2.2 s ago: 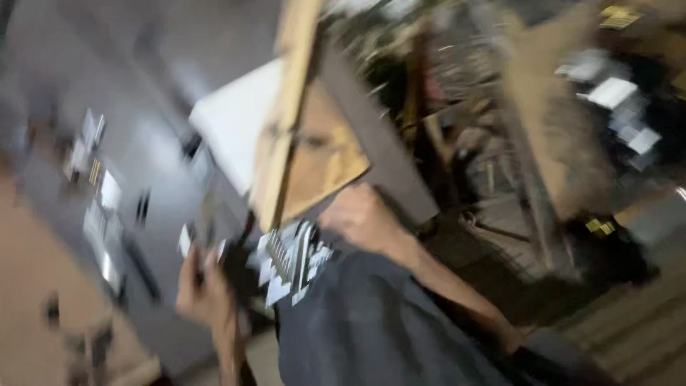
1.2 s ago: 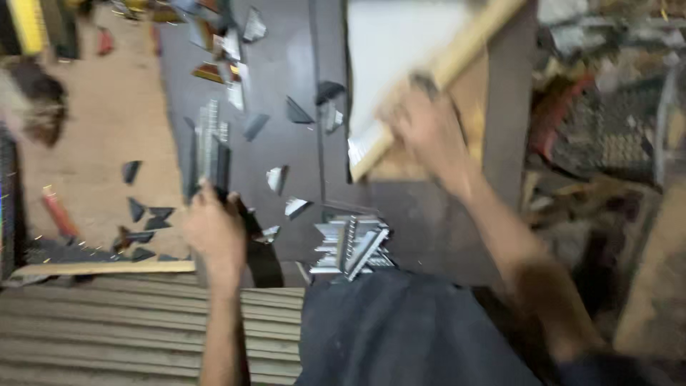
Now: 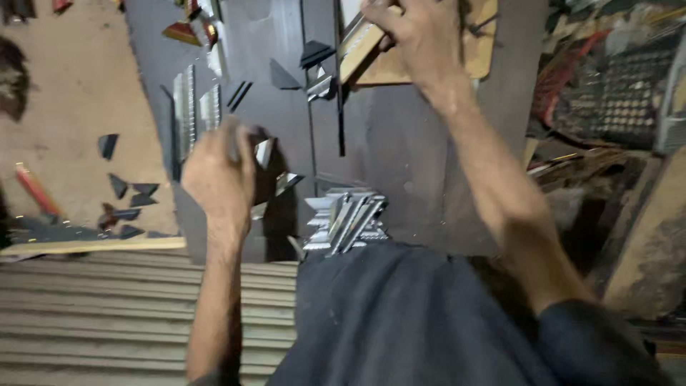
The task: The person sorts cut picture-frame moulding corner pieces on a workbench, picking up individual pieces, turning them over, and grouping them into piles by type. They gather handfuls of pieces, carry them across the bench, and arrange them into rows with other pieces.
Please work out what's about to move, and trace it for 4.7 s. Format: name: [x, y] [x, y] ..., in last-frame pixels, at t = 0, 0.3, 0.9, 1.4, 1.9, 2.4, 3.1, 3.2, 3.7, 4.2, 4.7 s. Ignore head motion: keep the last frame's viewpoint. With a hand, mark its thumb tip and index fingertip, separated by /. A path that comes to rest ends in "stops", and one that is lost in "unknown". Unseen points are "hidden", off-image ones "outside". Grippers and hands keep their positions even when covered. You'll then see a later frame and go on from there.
wooden mitre jig with clamp: [413, 16] [417, 99] [413, 104] [414, 103] [418, 49] [415, 96] [420, 1] [415, 55] [412, 94] [414, 91] [419, 70]
silver moulding strip: [357, 34] [361, 143] [371, 237] [371, 237] [371, 237] hidden hidden hidden hidden hidden hidden
silver moulding strip: [210, 113] [214, 116] [325, 185] [368, 143] [359, 107] [350, 200] hidden hidden hidden hidden hidden
silver moulding strip: [184, 109] [184, 109] [184, 109] [184, 109] [194, 112] [298, 145] [352, 62] [358, 105] hidden hidden hidden
black-backed silver moulding strip: [170, 131] [170, 131] [170, 131] [170, 131] [170, 131] [170, 131] [170, 137] [157, 133] [185, 130] [362, 135] [363, 121]
left hand: [243, 135]/[231, 128] [215, 143]/[207, 144] [314, 182]/[317, 177] [344, 165]/[334, 165] [207, 140]/[184, 137] [266, 172]/[259, 159] [192, 136]/[170, 126] [171, 137]/[149, 130] [196, 171]/[180, 156] [348, 156]/[339, 151] [275, 191]/[262, 180]
right hand: [382, 42]/[370, 23] [391, 148]/[371, 124] [378, 191]/[386, 169] [399, 160]/[395, 146] [373, 89]/[363, 74] [369, 204]/[368, 199] [376, 59]/[364, 26] [372, 119]/[353, 80] [358, 200]/[355, 196] [391, 153]/[378, 137] [382, 109]/[364, 95]

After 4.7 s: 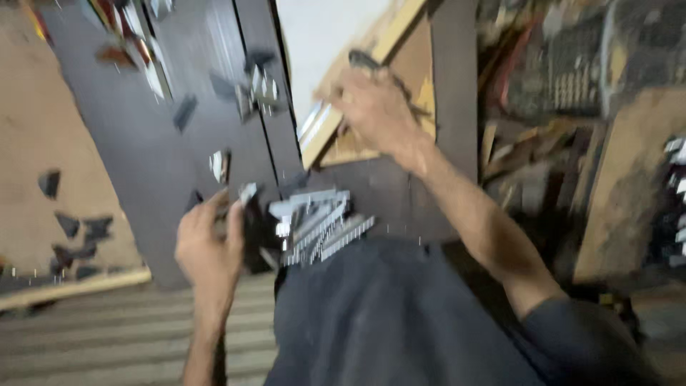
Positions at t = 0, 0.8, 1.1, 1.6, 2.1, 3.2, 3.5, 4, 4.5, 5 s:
bunch of silver moulding pieces: [318, 225] [335, 214] [334, 216] [344, 224] [341, 201] [271, 190] [264, 212] [260, 198] [201, 141] [290, 261]
left hand: [235, 203]/[221, 194] [336, 247]/[319, 179] [340, 242]/[323, 180] [339, 246]/[333, 204] [327, 235]/[319, 186] [275, 222]/[219, 180] [277, 231]/[219, 205] [271, 221]/[208, 190] [233, 171]/[173, 130] [286, 292]/[280, 232]
right hand: [332, 108]/[311, 95] [373, 231]/[379, 229] [341, 259]/[349, 246] [320, 237]/[327, 223] [313, 218]/[324, 196] [264, 214]/[289, 157] [258, 228]/[270, 185] [256, 222]/[263, 160] [185, 155]/[198, 117] [279, 255]/[264, 249]

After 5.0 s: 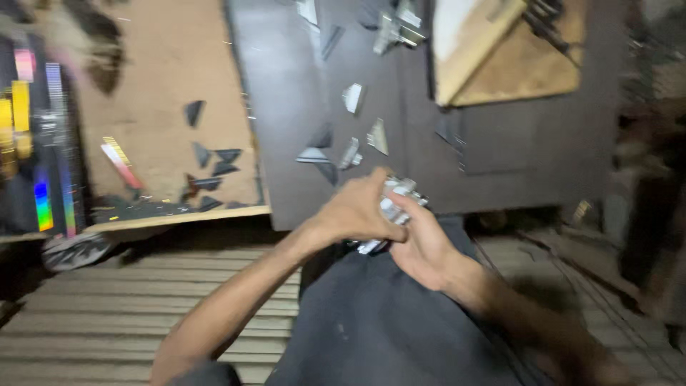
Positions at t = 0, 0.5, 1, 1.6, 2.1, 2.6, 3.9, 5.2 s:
bunch of silver moulding pieces: [394, 209] [375, 197] [358, 191] [324, 193] hidden hidden outside outside
left hand: [397, 234]/[386, 179] [380, 219]/[366, 158] [371, 226]/[343, 168] [334, 148]/[318, 104] [385, 110]/[370, 61] [434, 95]/[423, 36] outside outside
right hand: [393, 194]/[373, 193] [374, 185]/[358, 183] [344, 215]/[373, 181] [325, 226]/[331, 181] unknown

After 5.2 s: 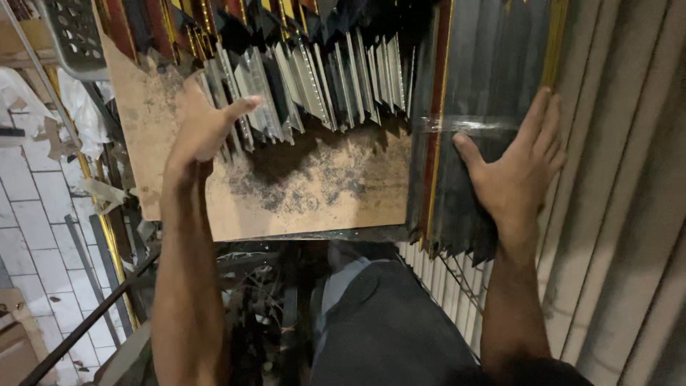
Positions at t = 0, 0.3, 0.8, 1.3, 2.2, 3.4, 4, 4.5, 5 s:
left hand: [256, 103]/[193, 80] [251, 95]/[198, 73] [202, 93]/[153, 73] [256, 354]/[244, 357] outside outside outside outside outside
right hand: [456, 142]/[547, 94] [460, 150]/[552, 100] [446, 170]/[535, 117] [297, 223]/[297, 199] outside outside outside unknown

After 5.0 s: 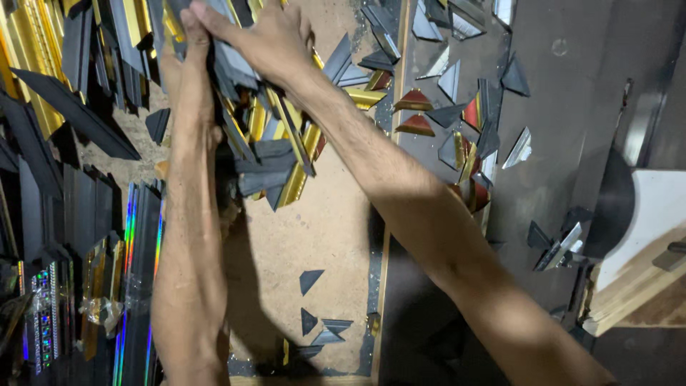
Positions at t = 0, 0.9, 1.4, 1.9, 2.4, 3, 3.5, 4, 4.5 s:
bunch of gold and black moulding pieces: [230, 59] [307, 147] [340, 299] [326, 282] [327, 285] [318, 273] [314, 239] [317, 292] [308, 273]
left hand: [192, 2]/outside [342, 217]/[279, 128] [282, 271]/[308, 245] [332, 260]/[304, 235] [319, 262]/[282, 255] [314, 250]/[297, 227] [345, 272]/[316, 217] [343, 297]/[271, 254] [293, 272]/[290, 225]

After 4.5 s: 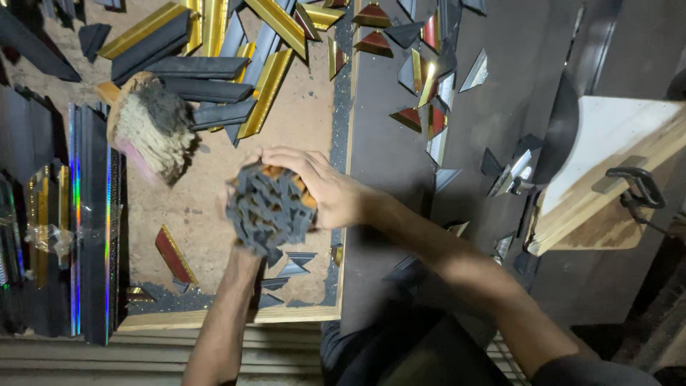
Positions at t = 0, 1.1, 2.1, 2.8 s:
bunch of gold and black moulding pieces: [270, 207] [340, 197] [330, 202] [330, 202]
worn dusting brush: [151, 127] [151, 127] [93, 109] [24, 123]
small handful of black moulding strips: [204, 86] [204, 86] [204, 86] [202, 66]
left hand: [256, 207]/[253, 164] [295, 200]/[262, 184] [130, 122]/[41, 80] [205, 110]/[159, 0]
right hand: [294, 235]/[269, 159] [385, 229]/[420, 193] [407, 260]/[407, 255] [400, 261]/[403, 259]

